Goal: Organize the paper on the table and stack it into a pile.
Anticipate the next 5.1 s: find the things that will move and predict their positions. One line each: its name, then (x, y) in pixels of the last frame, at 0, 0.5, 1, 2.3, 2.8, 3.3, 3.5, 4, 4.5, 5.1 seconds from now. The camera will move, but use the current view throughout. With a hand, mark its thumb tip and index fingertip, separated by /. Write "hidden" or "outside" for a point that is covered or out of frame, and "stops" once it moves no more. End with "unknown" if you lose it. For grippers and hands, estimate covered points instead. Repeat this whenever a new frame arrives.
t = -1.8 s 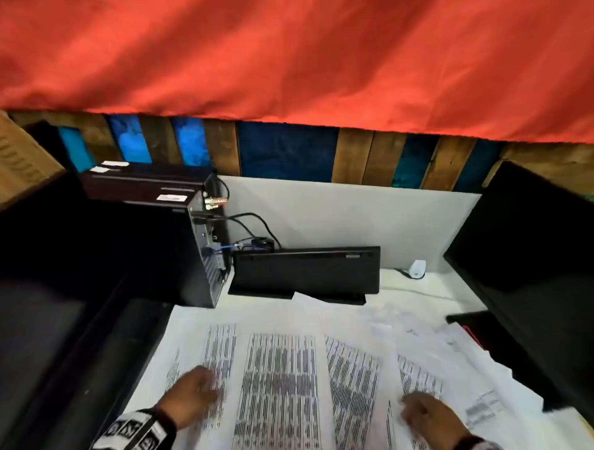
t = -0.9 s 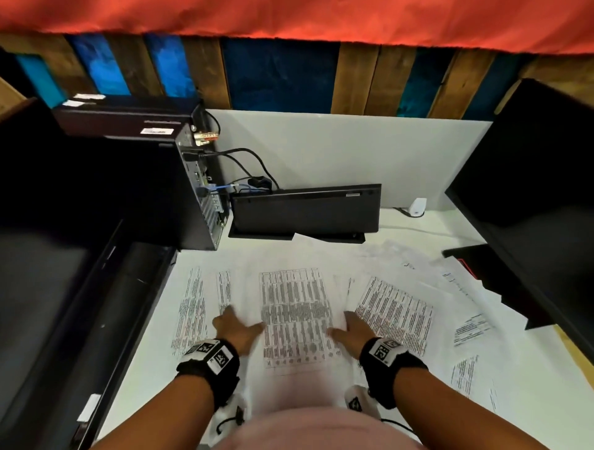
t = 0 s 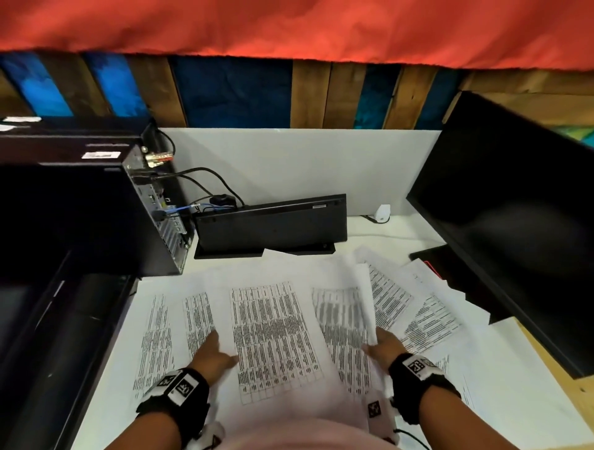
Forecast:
stack of printed papers: (276, 343) (282, 347) (278, 344) (291, 340) (308, 342) (313, 345) (310, 347) (296, 344) (285, 350) (285, 349)
printed sheet: (385, 297) (385, 297) (368, 303) (323, 326) hidden hidden hidden hidden hidden hidden
printed sheet: (429, 327) (429, 327) (429, 327) (429, 327) (429, 327) (429, 327) (429, 327) (424, 317) (411, 298) (399, 240)
left hand: (240, 358)/(214, 333) (257, 352)/(236, 330) (248, 359)/(220, 329) (273, 334)/(239, 327) (288, 351)/(256, 319) (270, 340)/(258, 334) (258, 346)/(252, 345) (260, 357)/(235, 333) (251, 359)/(224, 335) (242, 360)/(225, 330)
right hand: (360, 344)/(365, 340) (336, 335)/(339, 319) (365, 323)/(398, 335) (339, 324)/(357, 320) (329, 335)/(344, 320) (381, 329)/(384, 326) (384, 340)/(381, 338) (380, 330)/(405, 328) (420, 303)/(424, 299) (426, 257)/(425, 254)

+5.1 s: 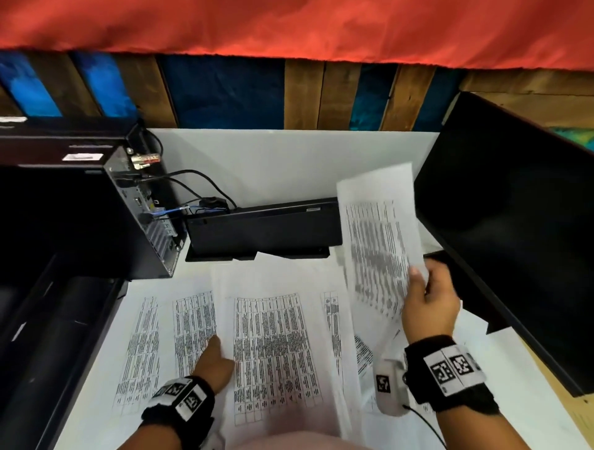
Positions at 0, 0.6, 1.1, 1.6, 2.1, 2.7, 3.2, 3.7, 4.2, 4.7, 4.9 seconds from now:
stack of printed papers: (274, 357) (262, 365) (294, 346) (295, 349) (284, 377) (290, 359) (284, 359) (275, 378) (279, 355) (278, 343) (283, 342)
printed sheet: (379, 255) (307, 321) (299, 336) hidden hidden hidden hidden hidden hidden hidden hidden
printed sheet: hidden (381, 318) (381, 318) (383, 315) (335, 281) hidden hidden hidden hidden hidden hidden
bunch of printed sheets: hidden hidden hidden hidden hidden (370, 314) (376, 299) (322, 287) (280, 348) hidden hidden
left hand: (229, 368)/(213, 336) (232, 339)/(231, 344) (248, 339)/(236, 338) (254, 356)/(250, 338) (252, 336)/(247, 342) (257, 360)/(247, 347) (249, 359)/(243, 344) (245, 328)/(234, 330) (225, 320)/(252, 333) (237, 359)/(224, 335) (242, 361)/(241, 328)
right hand: (417, 267)/(417, 263) (353, 335)/(356, 327) (354, 341)/(357, 316) (356, 329)/(354, 327) (383, 270)/(385, 263) (402, 330)/(445, 346) (413, 295)/(414, 294) (373, 276)/(379, 271) (356, 335)/(352, 331) (359, 334)/(357, 317) (352, 329)/(348, 323)

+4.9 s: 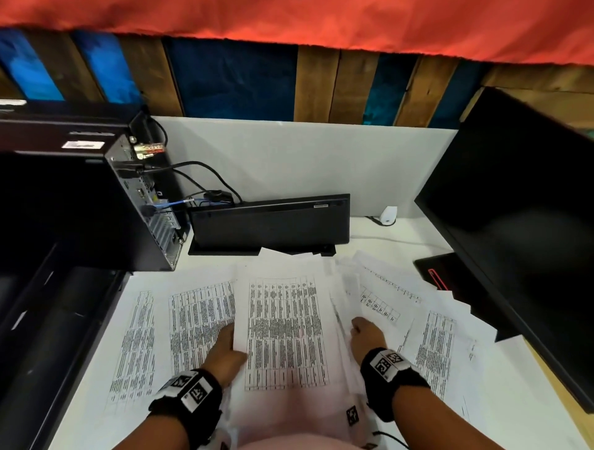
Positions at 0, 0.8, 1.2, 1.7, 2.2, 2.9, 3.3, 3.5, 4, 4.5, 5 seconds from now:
stack of printed papers: (286, 341) (287, 345) (285, 343) (284, 344) (281, 356) (282, 357) (280, 360) (281, 359) (283, 357) (254, 354) (253, 353)
bunch of printed sheets: (420, 332) (396, 322) (386, 303) (414, 214) (290, 344) hidden hidden hidden hidden hidden hidden
printed sheet: hidden hidden hidden (407, 396) (407, 396) (399, 341) (421, 294) (425, 265) (285, 369) hidden hidden
bunch of printed sheets: hidden hidden hidden hidden hidden (375, 356) (375, 356) (375, 356) (375, 356) (338, 338) (341, 335)
left hand: (243, 359)/(244, 326) (245, 363)/(238, 326) (245, 363)/(237, 327) (248, 358)/(235, 321) (247, 349)/(241, 335) (249, 351)/(227, 336) (249, 358)/(225, 336) (248, 358)/(223, 336) (264, 349)/(231, 333) (219, 360)/(192, 337) (218, 365)/(190, 338)
right hand: (357, 331)/(352, 324) (407, 334)/(429, 341) (412, 312)/(415, 311) (463, 220)/(470, 215) (352, 334)/(359, 320) (377, 340)/(407, 341) (432, 280)/(437, 278) (425, 247)/(435, 236) (312, 338)/(334, 322) (353, 339)/(363, 348) (390, 305)/(404, 301)

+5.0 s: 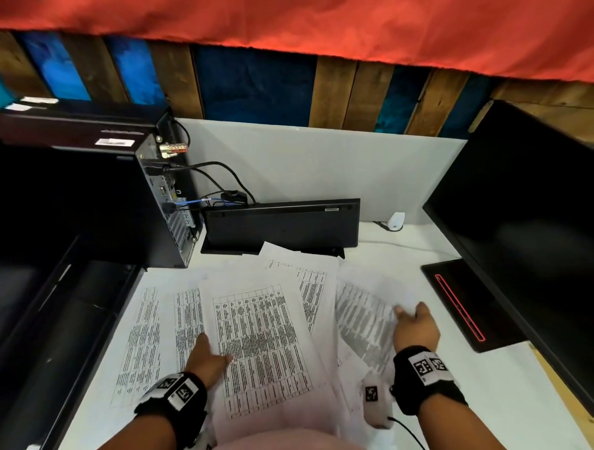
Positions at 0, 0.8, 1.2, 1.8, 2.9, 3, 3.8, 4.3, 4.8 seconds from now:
stack of printed papers: (264, 351) (255, 383) (275, 355) (308, 351) (320, 350) (320, 350) (320, 349) (319, 352) (305, 347)
bunch of printed sheets: (367, 325) (282, 315) (286, 351) hidden hidden hidden hidden hidden hidden
bunch of printed sheets: (169, 334) (169, 334) (169, 334) (169, 334) (217, 336) (223, 334) (218, 312) (165, 228) (286, 335)
left hand: (230, 360)/(203, 334) (230, 347)/(235, 329) (237, 336)/(222, 339) (257, 352)/(253, 339) (203, 339)/(168, 345) (212, 340)/(184, 341) (185, 318)/(178, 323) (119, 240)/(106, 254) (249, 347)/(221, 323)
right hand: (401, 306)/(414, 303) (354, 280)/(358, 268) (342, 299)/(344, 292) (324, 344)/(343, 338) (341, 356)/(363, 341) (339, 356)/(362, 340) (341, 345)/(369, 327) (342, 348)/(367, 330) (355, 323)/(365, 331)

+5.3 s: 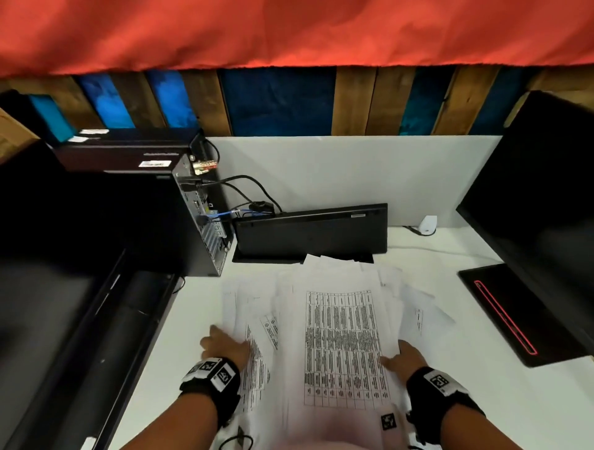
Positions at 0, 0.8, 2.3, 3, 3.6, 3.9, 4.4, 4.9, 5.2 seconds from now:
stack of printed papers: (342, 351) (373, 330) (330, 351) (302, 340) (300, 339) (302, 340) (284, 357) (297, 350) (296, 350)
bunch of printed sheets: (255, 353) (261, 342) (252, 366) hidden hidden hidden hidden hidden hidden
bunch of printed sheets: hidden hidden (379, 314) (379, 314) (371, 326) (391, 270) (311, 298) hidden hidden
printed sheet: hidden hidden hidden hidden hidden (358, 318) (363, 314) (367, 311) (373, 324)
left hand: (251, 343)/(215, 335) (252, 337)/(246, 336) (251, 322)/(244, 323) (272, 343)/(255, 339) (260, 349)/(235, 341) (259, 352)/(241, 343) (252, 325)/(239, 330) (259, 347)/(238, 340) (257, 348)/(237, 336)
right hand: (377, 355)/(396, 347) (430, 344)/(422, 320) (381, 347)/(381, 330) (345, 341)/(351, 316) (394, 336)/(403, 332) (446, 265)/(449, 262) (370, 288)/(378, 276) (356, 330)/(378, 314) (380, 332)/(409, 332)

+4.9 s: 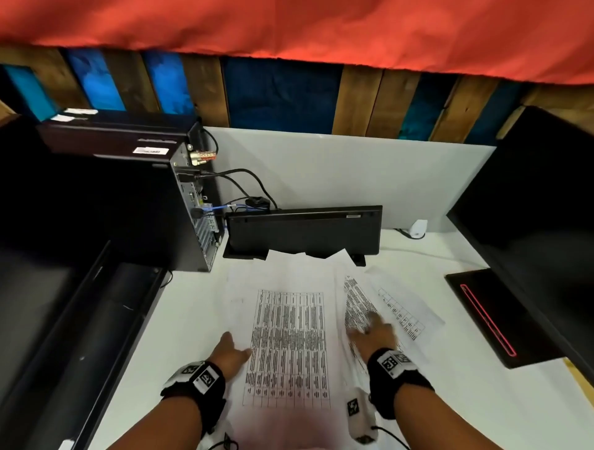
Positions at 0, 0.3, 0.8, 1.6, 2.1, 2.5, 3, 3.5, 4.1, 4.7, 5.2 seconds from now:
stack of printed papers: (288, 348) (287, 348) (286, 349) (297, 346) (291, 343) (291, 343) (291, 342) (284, 356) (303, 357) (295, 357) (296, 357)
printed sheet: (360, 311) (365, 324) (367, 324) (313, 332) hidden hidden hidden hidden hidden hidden hidden
bunch of printed sheets: (404, 315) (404, 315) (404, 315) (404, 315) (393, 327) (387, 312) (437, 212) (315, 324) (309, 364) hidden hidden
printed sheet: hidden hidden hidden hidden hidden hidden hidden hidden (360, 303) (361, 309) (382, 280)
left hand: (250, 345)/(228, 337) (248, 345)/(226, 334) (246, 347)/(229, 341) (237, 314)/(233, 326) (250, 351)/(231, 340) (247, 354)/(230, 341) (248, 353)/(231, 340) (243, 340)/(231, 337) (269, 346)/(237, 336) (266, 363)/(237, 342) (265, 360)/(232, 340)
right hand: (348, 329)/(369, 315) (372, 332)/(398, 332) (367, 324)/(375, 321) (346, 340)/(352, 326) (380, 345)/(428, 361) (390, 341)/(403, 342) (446, 241)/(457, 241) (363, 326)/(368, 313) (351, 340)/(352, 330) (354, 325)/(381, 321) (407, 275)/(410, 277)

